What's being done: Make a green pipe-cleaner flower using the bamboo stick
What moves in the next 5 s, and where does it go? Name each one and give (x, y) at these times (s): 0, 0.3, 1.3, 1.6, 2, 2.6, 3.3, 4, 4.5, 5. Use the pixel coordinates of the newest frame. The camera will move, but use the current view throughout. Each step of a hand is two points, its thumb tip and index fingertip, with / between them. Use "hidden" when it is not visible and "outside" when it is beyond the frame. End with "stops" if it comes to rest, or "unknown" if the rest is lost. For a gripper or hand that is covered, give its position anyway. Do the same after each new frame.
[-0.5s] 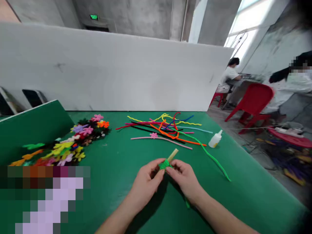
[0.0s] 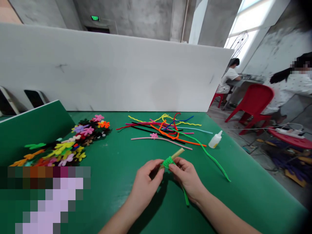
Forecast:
bamboo stick: (173, 157) (173, 157) (168, 160) (168, 159) (173, 156) (173, 156) (172, 157) (168, 159) (165, 158) (166, 166)
green pipe cleaner: (168, 163) (168, 163) (164, 166) (164, 165) (168, 163) (168, 163) (168, 163) (165, 165) (164, 165) (165, 172)
right hand: (169, 166)/(170, 164) (168, 166)/(169, 169) (165, 170)/(162, 172) (165, 170)/(163, 171) (170, 165)/(169, 169) (170, 165)/(169, 169) (169, 165)/(166, 169) (165, 168)/(163, 170) (169, 168)/(164, 167) (172, 175)/(169, 176)

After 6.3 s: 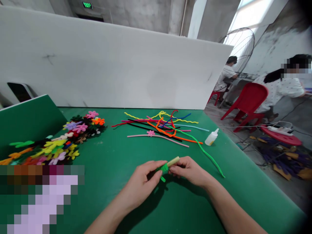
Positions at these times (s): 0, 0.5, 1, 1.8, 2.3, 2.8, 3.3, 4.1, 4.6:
bamboo stick: (170, 164) (165, 159) (165, 158) (171, 153) (171, 153) (171, 153) (170, 155) (163, 156) (164, 157)
green pipe cleaner: (164, 170) (162, 166) (162, 163) (166, 161) (167, 160) (167, 161) (165, 163) (161, 164) (161, 165)
left hand: (163, 173)/(171, 163) (161, 169)/(166, 160) (161, 167)/(164, 159) (163, 169)/(164, 161) (162, 169)/(166, 164) (162, 170)/(168, 161) (162, 171)/(167, 158) (161, 165)/(164, 158) (160, 166)/(166, 158)
right hand: (170, 169)/(168, 175) (163, 170)/(162, 175) (161, 168)/(159, 172) (169, 160)/(168, 166) (170, 160)/(169, 165) (169, 161)/(168, 166) (168, 162)/(167, 168) (165, 164)/(159, 168) (166, 166)/(159, 167)

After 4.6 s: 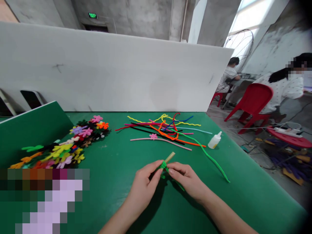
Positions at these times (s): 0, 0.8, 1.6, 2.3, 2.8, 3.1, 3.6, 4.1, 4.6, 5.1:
bamboo stick: (166, 161) (171, 165) (171, 165) (174, 163) (171, 166) (168, 171) (166, 172) (165, 173) (166, 173) (165, 170)
green pipe cleaner: (164, 168) (165, 170) (165, 170) (169, 167) (166, 170) (164, 174) stops
left hand: (162, 170)/(168, 162) (165, 175)/(167, 163) (166, 175)/(167, 163) (165, 172)/(169, 174) (163, 176)/(167, 178) (162, 179)/(167, 178) (160, 182)/(165, 180) (159, 182)/(165, 180) (161, 181)/(166, 180) (162, 179)/(168, 169)
right hand: (168, 170)/(162, 170) (170, 168)/(166, 171) (168, 167)/(167, 171) (173, 163)/(169, 163) (169, 168)/(167, 169) (166, 172)/(163, 172) (161, 177)/(158, 178) (160, 176)/(157, 177) (162, 176)/(158, 176) (162, 174)/(163, 180)

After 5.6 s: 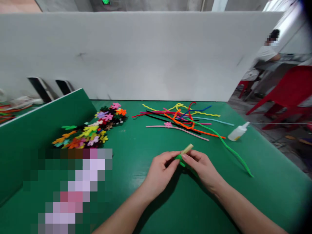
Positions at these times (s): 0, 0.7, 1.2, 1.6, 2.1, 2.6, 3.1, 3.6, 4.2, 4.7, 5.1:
green pipe cleaner: (180, 159) (182, 163) (184, 166) (179, 157) (179, 156) (178, 156) (181, 160) (180, 157) stops
right hand: (182, 155)/(179, 158) (182, 159)/(180, 161) (181, 160)/(181, 163) (183, 157)/(180, 160) (180, 162)/(182, 165) (181, 160)/(182, 163) (185, 159)/(181, 161) (182, 159)/(181, 163) (184, 155)/(179, 150) (180, 155)/(182, 166) (180, 154)/(181, 164)

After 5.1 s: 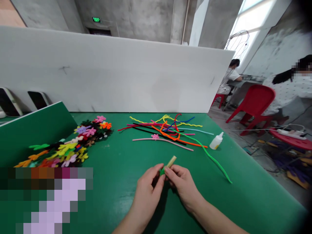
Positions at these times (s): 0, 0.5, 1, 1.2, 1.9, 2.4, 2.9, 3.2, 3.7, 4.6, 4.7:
bamboo stick: (167, 167) (168, 167) (167, 166) (166, 167) (167, 168) (169, 172) (171, 167) (171, 167) (164, 174) (168, 169) (168, 169)
green pipe cleaner: (162, 172) (161, 171) (162, 171) (160, 170) (162, 171) (164, 173) (167, 169) (167, 170) (174, 164) (172, 176) (172, 179)
left hand: (164, 174)/(167, 167) (163, 175)/(166, 184) (163, 175)/(166, 181) (161, 173)/(165, 167) (162, 175)/(165, 167) (164, 181)/(166, 165) (165, 174)/(169, 176) (163, 176)/(168, 173) (161, 181)/(158, 187) (166, 189)/(179, 170) (166, 190)/(180, 180)
right hand: (165, 168)/(166, 179) (164, 170)/(164, 181) (163, 170)/(166, 182) (163, 168)/(165, 180) (161, 171)/(166, 183) (162, 177)/(161, 179) (164, 171)/(167, 179) (163, 175)/(164, 177) (170, 166)/(173, 172) (168, 184)/(171, 188) (168, 188)/(169, 190)

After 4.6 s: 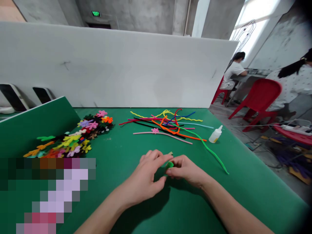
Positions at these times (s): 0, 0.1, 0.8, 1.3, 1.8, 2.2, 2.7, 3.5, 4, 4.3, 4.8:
green pipe cleaner: (170, 166) (170, 167) (168, 172) (162, 167) (161, 167) (158, 166) (159, 166) (162, 162) (164, 166) (161, 171) (159, 170)
left hand: (163, 177)/(176, 160) (163, 177)/(176, 168) (162, 178)/(168, 179) (157, 170)/(160, 172) (158, 170)/(160, 171) (158, 170)/(159, 169) (158, 170)/(160, 168) (155, 167)/(157, 167) (158, 172)/(163, 174) (157, 170)/(161, 172) (155, 168)/(157, 169)
right hand: (166, 172)/(168, 176) (165, 176)/(167, 178) (165, 179)/(166, 180) (166, 165)/(160, 158) (162, 169)/(158, 165) (163, 170)/(155, 166) (163, 169)/(157, 166) (169, 159)/(169, 155) (171, 154)/(168, 152) (163, 174)/(155, 172) (158, 183)/(155, 184)

